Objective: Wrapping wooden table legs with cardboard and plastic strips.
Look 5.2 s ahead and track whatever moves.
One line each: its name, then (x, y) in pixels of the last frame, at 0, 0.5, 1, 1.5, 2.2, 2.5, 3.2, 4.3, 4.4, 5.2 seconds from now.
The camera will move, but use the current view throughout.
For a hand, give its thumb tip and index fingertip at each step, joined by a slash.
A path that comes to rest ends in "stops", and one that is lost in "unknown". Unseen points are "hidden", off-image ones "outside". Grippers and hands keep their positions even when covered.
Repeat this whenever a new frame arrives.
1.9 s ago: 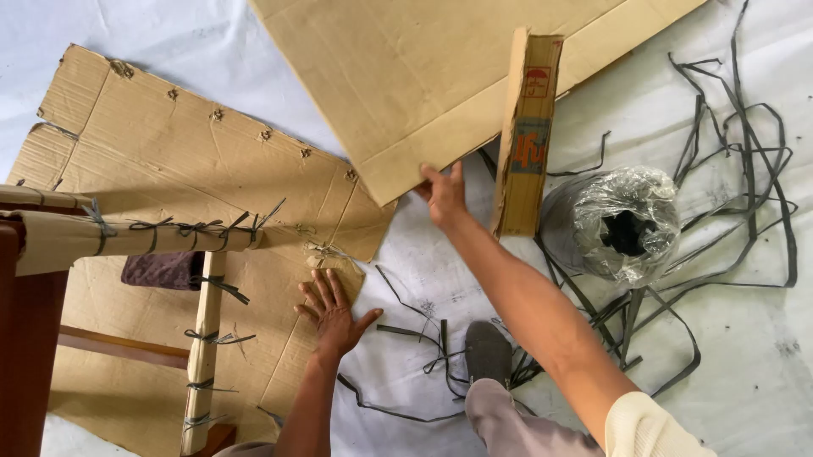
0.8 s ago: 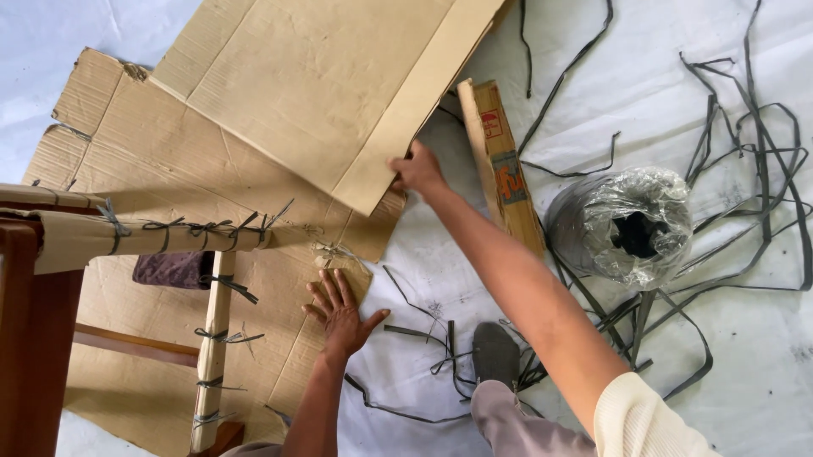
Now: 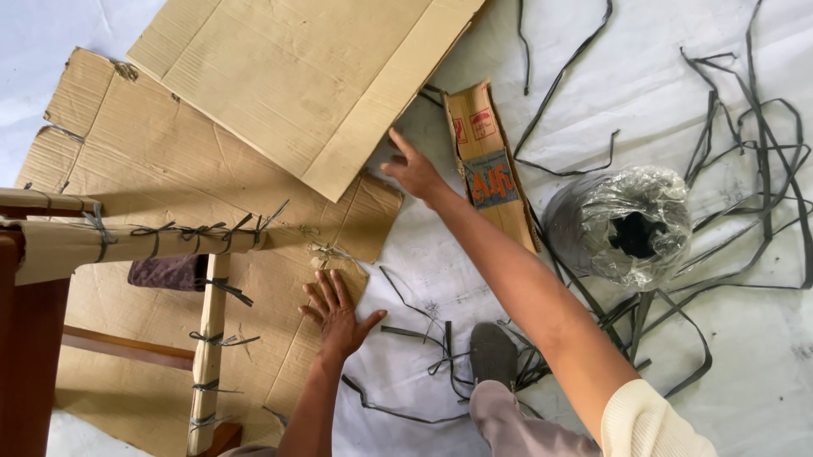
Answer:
printed curved cardboard strip: (489, 171) (489, 171) (489, 171) (489, 171) (539, 190) (533, 190) (541, 205) (561, 198) stops
dark plastic strips: (432, 94) (432, 94) (425, 181) (397, 313) (336, 233) stops
left hand: (386, 312)/(331, 272) (388, 314)/(334, 274) (390, 317)/(337, 277) (385, 318)/(333, 277) (378, 325)/(326, 283) (380, 325)/(327, 282) (375, 319)/(331, 284) (522, 166)/(511, 136) (521, 169)/(511, 140) (512, 191)/(500, 163)
right hand: (383, 168)/(392, 128) (484, 152)/(507, 119) (453, 238)/(447, 226) (461, 361)/(454, 361) (495, 226)/(509, 200) (473, 256)/(488, 223) (494, 221)/(493, 223) (626, 75)/(654, 56) (636, 54)/(662, 40) outside

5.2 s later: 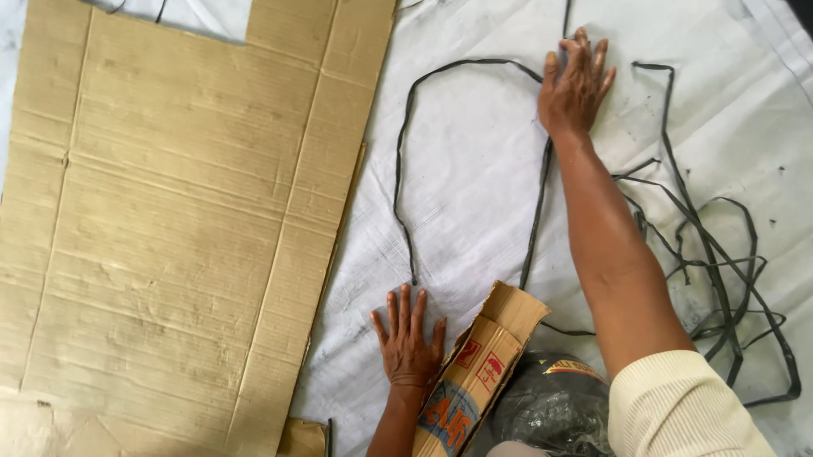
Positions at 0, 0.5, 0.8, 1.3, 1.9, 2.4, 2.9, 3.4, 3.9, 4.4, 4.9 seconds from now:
printed curved cardboard strip: (470, 381) (470, 381) (470, 381) (470, 381) (470, 381) (470, 381) (470, 381) (470, 381) (470, 381) (470, 381) (526, 393)
short dark plastic strip: (567, 19) (567, 19) (548, 91) (557, 94) outside hidden hidden outside outside outside outside
left hand: (441, 322)/(419, 292) (443, 311)/(424, 280) (442, 311)/(421, 281) (445, 310)/(424, 279) (442, 317)/(420, 286) outside outside outside outside outside outside
right hand: (550, 55)/(562, 42) (533, 135)/(543, 117) (557, 127)/(560, 125) (548, 125)/(559, 133) (460, 269)/(454, 256) outside outside outside (493, 433)/(481, 431) (500, 446)/(483, 430) outside/(501, 454)

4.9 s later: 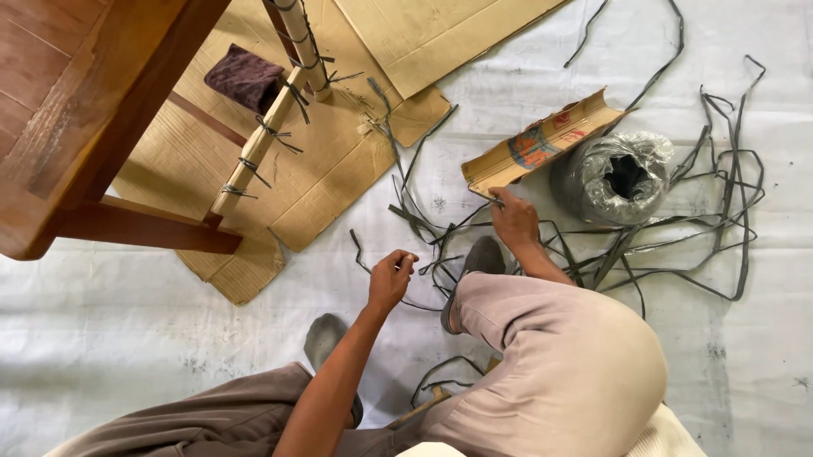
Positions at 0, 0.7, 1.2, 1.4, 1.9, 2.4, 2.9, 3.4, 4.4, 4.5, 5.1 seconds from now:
printed curved cardboard strip: (540, 142) (498, 127) (463, 236) (466, 233) (375, 243) (269, 282) (174, 276) (124, 237) (111, 235) (117, 231) (174, 228)
short dark plastic strip: (483, 196) (558, 150) (498, 240) (500, 237) (428, 230) (293, 258) (181, 255) (136, 219) (119, 213) (124, 211) (233, 154)
left hand: (410, 256)/(416, 260) (436, 213)/(415, 182) (451, 251)/(444, 223) (441, 250)/(434, 234) (362, 266)/(362, 254) (265, 283)/(270, 258) (167, 271)/(156, 251) (156, 230)/(113, 233) (133, 212)/(116, 198) (136, 209)/(119, 197) (188, 195)/(136, 183)
right hand: (495, 204)/(492, 189) (556, 156)/(565, 138) (507, 239)/(505, 218) (509, 239)/(500, 207) (430, 243)/(412, 187) (306, 265)/(263, 216) (199, 255)/(189, 222) (144, 224)/(143, 195) (100, 223)/(97, 181) (104, 217)/(99, 172) (220, 171)/(238, 151)

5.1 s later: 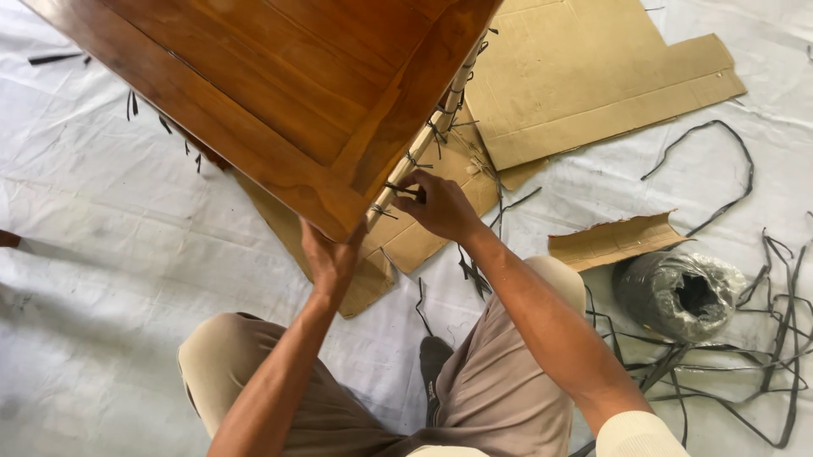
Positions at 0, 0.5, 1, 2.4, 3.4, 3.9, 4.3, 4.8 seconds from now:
printed curved cardboard strip: (349, 241) (345, 237) (344, 244) (350, 253) (349, 254) (348, 241) (351, 238) (354, 221)
short dark plastic strip: (404, 190) (399, 190) (405, 209) (352, 236) (345, 236) (359, 244) (351, 240) (364, 224)
left hand: (364, 216)/(322, 195) (377, 222)/(337, 197) (383, 230)/(344, 201) (331, 207)/(342, 198) (320, 227)/(315, 224) (351, 251)/(360, 252) (358, 246)/(362, 251) (364, 231)/(367, 238)
right hand: (393, 202)/(404, 189) (408, 191)/(400, 183) (394, 206)/(387, 193) (347, 243)/(355, 221) (347, 245)/(352, 224) (344, 244)/(354, 227) (352, 248)/(378, 217) (392, 227)/(379, 225)

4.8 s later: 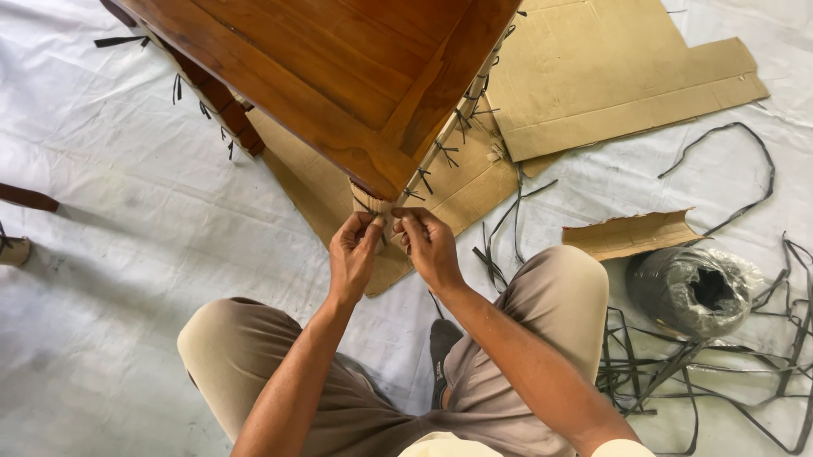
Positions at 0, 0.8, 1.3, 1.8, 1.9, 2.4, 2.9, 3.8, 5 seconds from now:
printed curved cardboard strip: (372, 206) (372, 222) (372, 226) (372, 227) (372, 225) (363, 200) stops
short dark plastic strip: (379, 213) (358, 207) (358, 203) (358, 203) (358, 201) (367, 201) (370, 204) (373, 210) (383, 213)
left hand: (378, 220)/(380, 227) (341, 193)/(345, 214) (342, 189)/(351, 211) (343, 191)/(354, 210) (344, 191)/(354, 211) (346, 191)/(360, 206) (351, 198)/(364, 210) (374, 221)/(380, 220) (383, 218)/(381, 219)
right hand: (406, 217)/(393, 214) (393, 168)/(378, 171) (379, 175)/(371, 174) (383, 187)/(382, 179) (390, 187)/(390, 180) (410, 185)/(412, 180) (399, 190)/(397, 194) (392, 205)/(389, 204) (398, 224)/(398, 223)

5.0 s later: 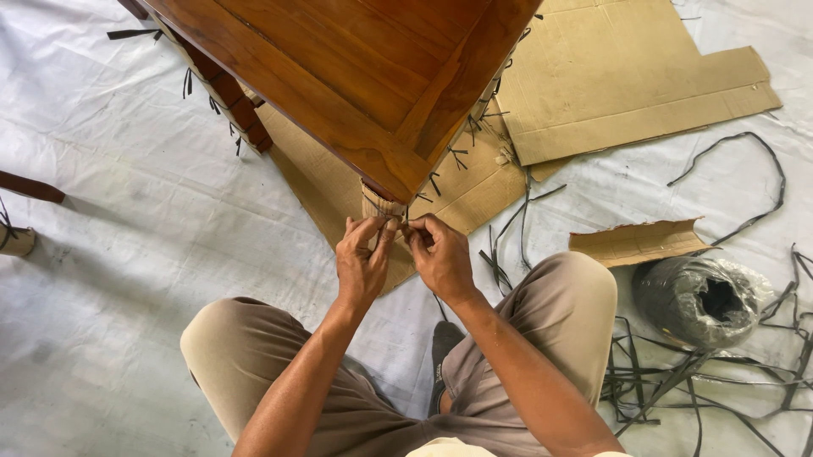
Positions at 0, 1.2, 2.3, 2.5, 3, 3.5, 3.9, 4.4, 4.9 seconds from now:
left hand: (394, 224)/(392, 225) (394, 238)/(394, 222) (379, 226)/(375, 221) (378, 227)/(373, 223) (366, 217)/(373, 216) (374, 221)/(377, 220) (372, 227)/(373, 215) (381, 233)/(378, 224) (379, 233)/(379, 229)
right hand: (409, 231)/(408, 229) (387, 216)/(391, 214) (396, 229)/(391, 220) (394, 233)/(391, 226) (391, 226)/(391, 218) (390, 222)/(395, 218) (390, 230)/(385, 219) (396, 230)/(391, 221) (398, 226)/(401, 221)

